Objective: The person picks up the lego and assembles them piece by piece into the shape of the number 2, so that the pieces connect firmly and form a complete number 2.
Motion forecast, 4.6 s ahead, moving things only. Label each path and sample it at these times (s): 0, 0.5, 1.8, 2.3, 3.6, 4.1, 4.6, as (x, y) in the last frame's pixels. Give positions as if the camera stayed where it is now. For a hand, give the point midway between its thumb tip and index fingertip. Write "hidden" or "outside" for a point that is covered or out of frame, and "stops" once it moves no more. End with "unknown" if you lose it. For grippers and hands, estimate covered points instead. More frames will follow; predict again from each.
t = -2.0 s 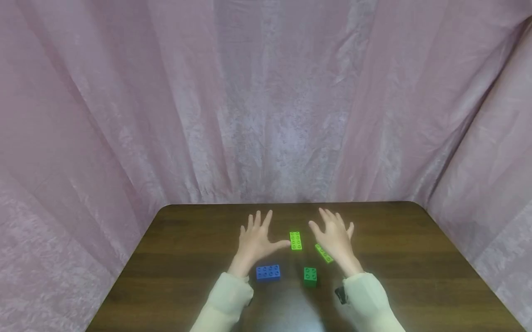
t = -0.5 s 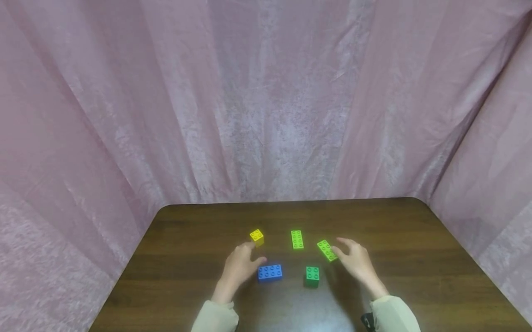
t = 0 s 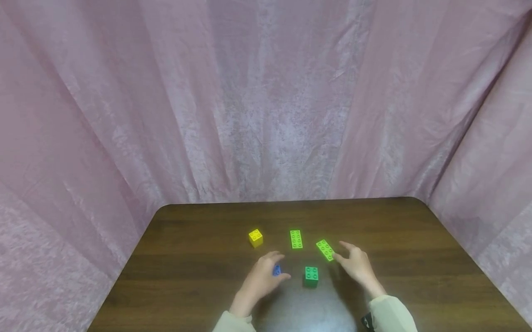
dark green 2x2 lego brick: (311, 276) (311, 276) (311, 276) (312, 275) (311, 272) (312, 268) (306, 264)
left hand: (285, 265) (304, 271) (309, 275) (310, 276) (309, 273) (309, 269) (304, 264)

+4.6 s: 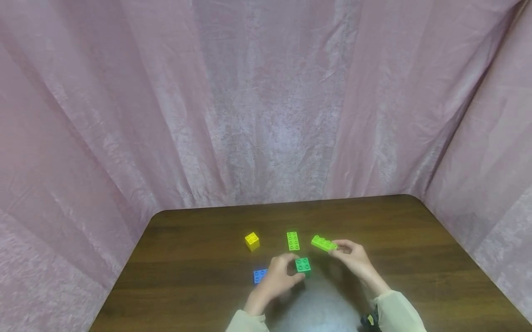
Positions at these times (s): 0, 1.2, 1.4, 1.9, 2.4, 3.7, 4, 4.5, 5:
lime green flat 2x4 lego plate: (324, 243) (307, 277) (303, 288) (295, 298) (295, 297) (299, 296) stops
dark green 2x2 lego brick: (303, 267) (274, 270) (273, 272) (275, 280) (275, 281) (282, 285) (284, 287) (289, 291) (290, 289)
left hand: (300, 266) (273, 273) (272, 275) (274, 282) (275, 283) (280, 287) (282, 290) (287, 292) (288, 291)
right hand: (329, 247) (312, 278) (308, 287) (299, 296) (299, 296) stops

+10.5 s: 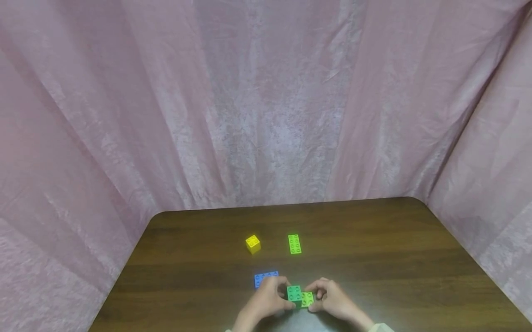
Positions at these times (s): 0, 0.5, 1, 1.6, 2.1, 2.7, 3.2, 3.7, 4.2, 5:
blue 2x4 lego brick: (266, 278) (266, 278) (266, 278) (266, 278) (266, 278) (266, 278) (266, 278) (267, 281) (267, 280) (281, 273)
left hand: (292, 299) (292, 301) (291, 302) (291, 301) (291, 300) (264, 278) (260, 281) (257, 281) (259, 280) (271, 274)

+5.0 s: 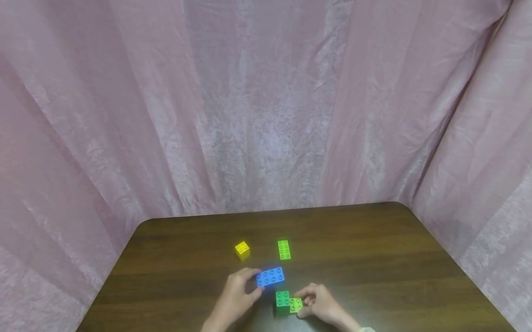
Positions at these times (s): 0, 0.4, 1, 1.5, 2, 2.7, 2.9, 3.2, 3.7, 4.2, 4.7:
blue 2x4 lego brick: (270, 278) (282, 283) (289, 288) (290, 293) stops
left hand: (260, 279) (272, 284) (280, 290) (281, 293) stops

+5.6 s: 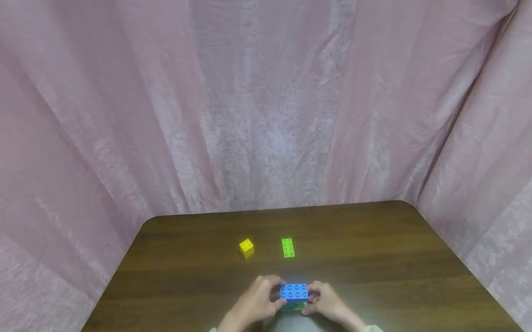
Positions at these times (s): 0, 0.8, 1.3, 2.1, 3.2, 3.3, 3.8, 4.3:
right hand: (300, 304) (302, 263) (289, 250) (262, 240) (245, 240) (245, 241) (244, 245) (242, 247)

